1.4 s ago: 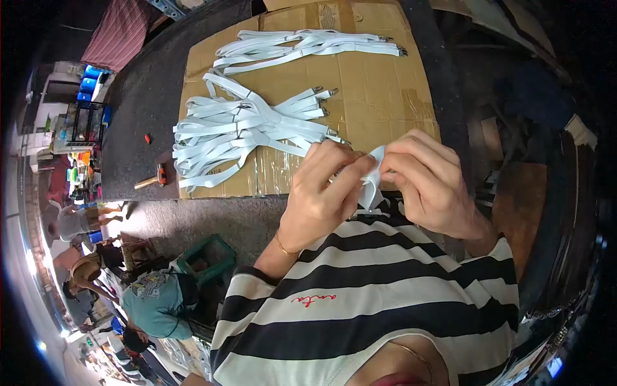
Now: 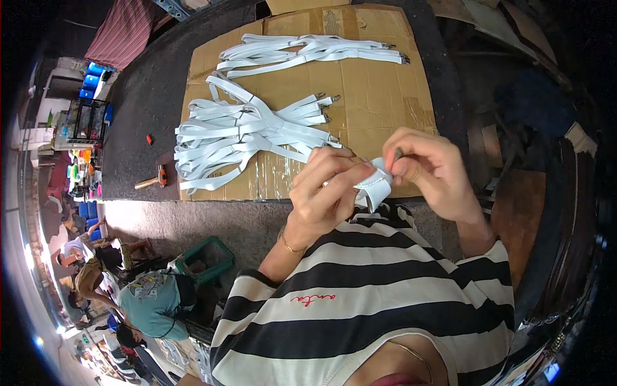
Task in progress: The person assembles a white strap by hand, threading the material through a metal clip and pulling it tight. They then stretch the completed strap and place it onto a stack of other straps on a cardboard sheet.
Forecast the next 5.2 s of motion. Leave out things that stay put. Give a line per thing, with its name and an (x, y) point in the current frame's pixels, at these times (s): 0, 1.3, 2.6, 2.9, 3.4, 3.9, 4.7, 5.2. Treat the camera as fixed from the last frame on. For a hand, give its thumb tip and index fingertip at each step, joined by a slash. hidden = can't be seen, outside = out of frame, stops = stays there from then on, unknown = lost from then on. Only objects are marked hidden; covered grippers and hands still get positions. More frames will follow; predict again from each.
white elastic suspender strap: (375, 184) (388, 176) (379, 170) (377, 171) (376, 173) (371, 180) (372, 179) (373, 173)
small metal thread snips: (398, 153) (407, 186) hidden (402, 189) (401, 197) (403, 192) (406, 186) (412, 192)
left hand: (355, 179)/(366, 166) (368, 194)/(383, 174) (378, 180)/(382, 161) (376, 182)/(377, 166) (379, 190)/(379, 173) (379, 190)/(384, 175) (380, 187)/(381, 179) (380, 183)/(383, 179)
right hand: (393, 170)/(391, 167) (393, 201)/(403, 183) (440, 155)/(438, 143) (404, 189)/(403, 173) (405, 186)/(406, 172) (391, 190)/(395, 175) (395, 185)/(395, 173) (396, 185)/(395, 175)

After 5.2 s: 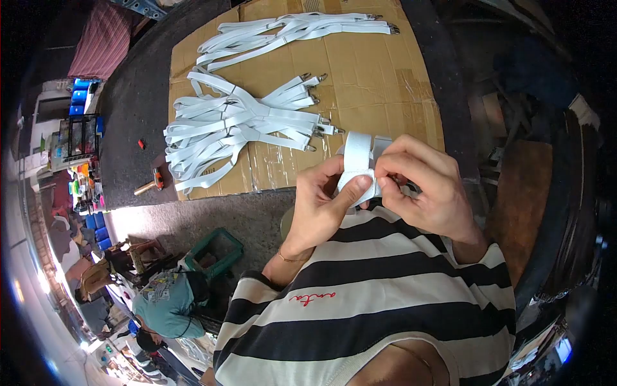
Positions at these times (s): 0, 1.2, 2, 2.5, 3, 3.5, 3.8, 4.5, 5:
right hand: (386, 180)/(385, 170) (383, 175)/(382, 160) (383, 185)/(383, 178) (382, 179)/(381, 171) (386, 185)/(385, 182) (383, 174)/(383, 170) (385, 184)/(383, 172) (386, 175)/(388, 169) (392, 183)/(391, 176)

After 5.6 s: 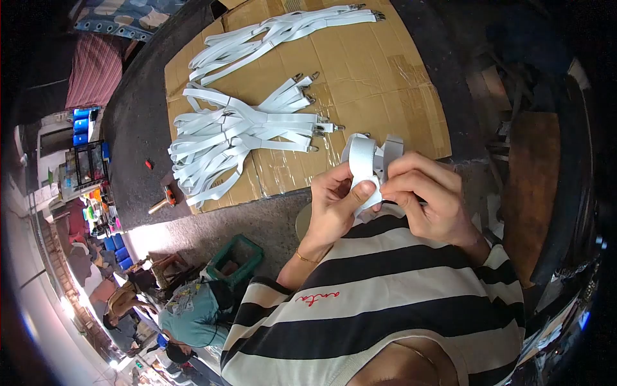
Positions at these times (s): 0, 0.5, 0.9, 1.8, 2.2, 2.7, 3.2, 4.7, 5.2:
white elastic suspender strap: (365, 171) (364, 169) (364, 168) (363, 163) (371, 166) (370, 168) (370, 181) (365, 206) (359, 184)
left hand: (371, 181)/(377, 173) (372, 180)/(377, 170) (369, 177)/(375, 169) (358, 171)/(364, 159) (370, 178)/(378, 169) (371, 183)/(383, 171) (376, 198)/(383, 189) (358, 197)/(375, 203) (375, 208)/(367, 190)
right hand: (393, 193)/(393, 190) (388, 174)/(389, 170) (390, 183)/(390, 179) (398, 191)/(401, 186) (389, 193)/(390, 183) (392, 183)/(390, 176) (382, 205)/(380, 205) (387, 213)/(378, 203) (387, 218)/(389, 204)

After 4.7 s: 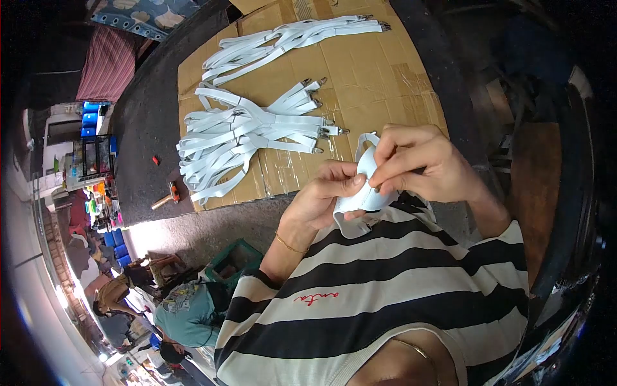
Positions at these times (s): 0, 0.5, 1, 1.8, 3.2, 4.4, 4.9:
white elastic suspender strap: (364, 185) (359, 160) (350, 169) (339, 162) (336, 175) (334, 168) (339, 147)
small metal thread snips: (376, 189) (384, 182) (375, 187) (366, 178) (368, 183) hidden (374, 158)
left hand: (358, 178)/(375, 187) (374, 187)/(366, 169) (367, 181)/(361, 177) (358, 177)/(351, 165) (363, 185)/(355, 174) (358, 176)/(358, 169) (359, 160)/(352, 147)
right hand: (385, 190)/(377, 180) (385, 191)/(386, 175) (384, 188)/(382, 174) (371, 181)/(370, 166) (370, 179)/(374, 165) (367, 173)/(371, 170) (384, 154)/(380, 138)

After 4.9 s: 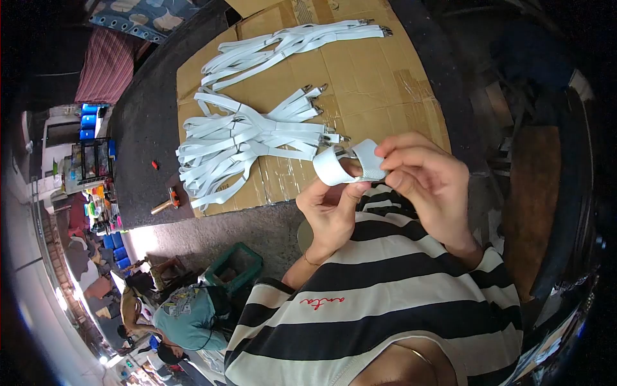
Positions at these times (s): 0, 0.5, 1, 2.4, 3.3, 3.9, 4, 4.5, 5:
white elastic suspender strap: (344, 168) (351, 173) (358, 159) (368, 192) (375, 189) (380, 190) (380, 189) (377, 185) (383, 186)
small metal thread snips: (380, 181) hidden hidden (408, 189) (397, 205) (405, 202) (406, 202) (401, 198) (401, 203)
left hand: (364, 180)/(357, 167) (367, 175)/(367, 168) (374, 177)/(366, 160) (368, 204)/(378, 187) (381, 200)/(390, 192) (390, 206)/(389, 199) (389, 204)/(389, 197) (386, 197)/(386, 191) (389, 202)/(388, 190)
right hand: (389, 177)/(386, 161) (391, 182)/(389, 177) (395, 164)/(398, 148) (404, 207)/(410, 186) (407, 206)/(402, 201) (408, 207)/(401, 192) (408, 207)/(403, 193) (402, 200)/(399, 188) (402, 200)/(400, 193)

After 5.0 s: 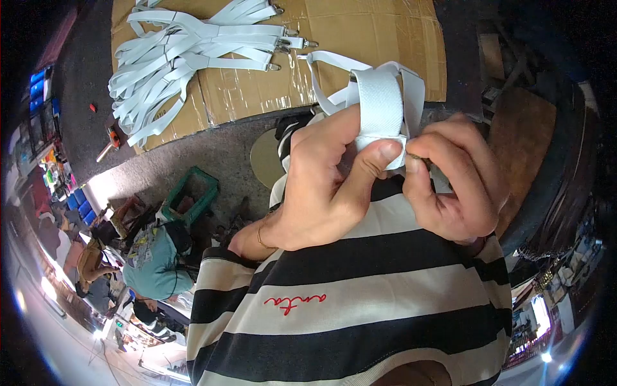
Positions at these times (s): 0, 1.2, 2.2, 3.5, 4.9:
white elastic suspender strap: (383, 118) (410, 126) (404, 119) (389, 116) (388, 143)
small metal thread snips: (415, 157) (456, 145) (448, 156) (424, 120) hidden
left hand: (390, 149)/(388, 125) (422, 151)/(418, 141) (418, 144)/(412, 137) (402, 139)/(406, 129) (406, 183)/(410, 156)
right hand: (415, 149)/(419, 140) (451, 149)/(458, 130) (447, 150)/(451, 133) (416, 133)/(427, 121) (456, 174)/(443, 158)

